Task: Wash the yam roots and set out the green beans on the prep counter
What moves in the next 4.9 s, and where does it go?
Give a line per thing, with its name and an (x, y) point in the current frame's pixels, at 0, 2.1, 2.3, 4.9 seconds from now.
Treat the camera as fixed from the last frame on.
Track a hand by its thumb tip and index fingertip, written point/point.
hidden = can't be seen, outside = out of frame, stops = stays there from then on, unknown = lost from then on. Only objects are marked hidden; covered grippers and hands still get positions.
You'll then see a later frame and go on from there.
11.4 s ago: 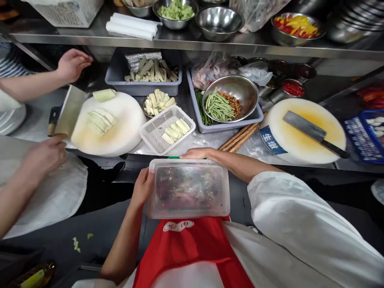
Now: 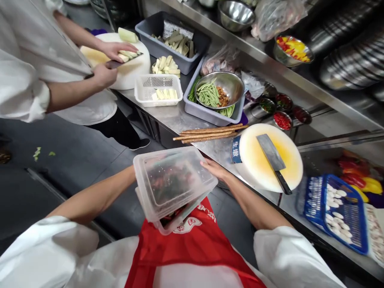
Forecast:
translucent lidded plastic food box: (175, 187) (175, 190) (178, 190) (150, 167)
left hand: (168, 157)/(177, 170) (163, 157)/(168, 165) (167, 152)/(172, 157) unknown
right hand: (200, 163)/(196, 160) (206, 171)/(203, 156) (205, 168)/(201, 162) (170, 171)/(171, 170)

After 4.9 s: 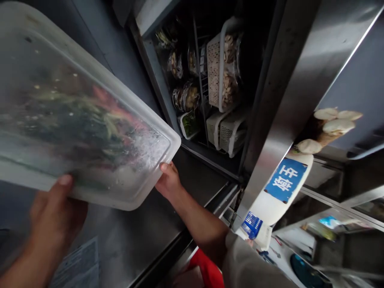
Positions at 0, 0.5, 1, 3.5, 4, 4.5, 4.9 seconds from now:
translucent lidded plastic food box: (81, 120) (115, 129) (134, 131) hidden (241, 61) stops
stacked plastic-wrapped steel bowls: hidden hidden hidden (37, 244) (43, 235) (159, 121) (185, 132)
right hand: (160, 165)/(155, 152) (162, 162)/(160, 156) (169, 159)/(161, 154) unknown

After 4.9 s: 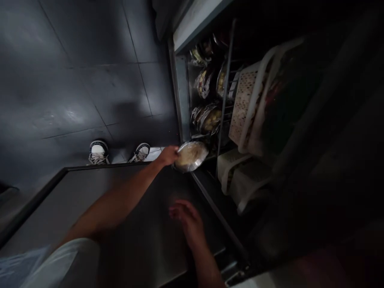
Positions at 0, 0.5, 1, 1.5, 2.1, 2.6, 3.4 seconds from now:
stacked plastic-wrapped steel bowls: (191, 156) (204, 123) (215, 121) (213, 119) (186, 154) (207, 158) (198, 157)
left hand: (178, 156)/(177, 157) (187, 132)/(187, 133) (203, 129)/(206, 126) (196, 127)/(197, 127) (173, 154)/(174, 155) (194, 160)/(198, 155) (184, 155)/(186, 154)
right hand: (181, 205)/(176, 202) (177, 204)/(171, 205) (175, 205)/(169, 206) (175, 206)/(167, 206) (175, 208)/(168, 208) (174, 210)/(165, 211) (178, 201)/(172, 204)

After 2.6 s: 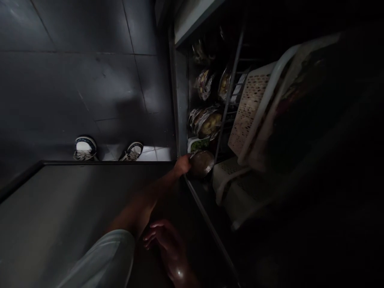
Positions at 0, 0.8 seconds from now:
stacked plastic-wrapped steel bowls: (202, 164) (192, 162)
left hand: (188, 165)/(192, 160) (177, 160)/(180, 159)
right hand: (159, 230)/(149, 228) (164, 218)/(159, 218)

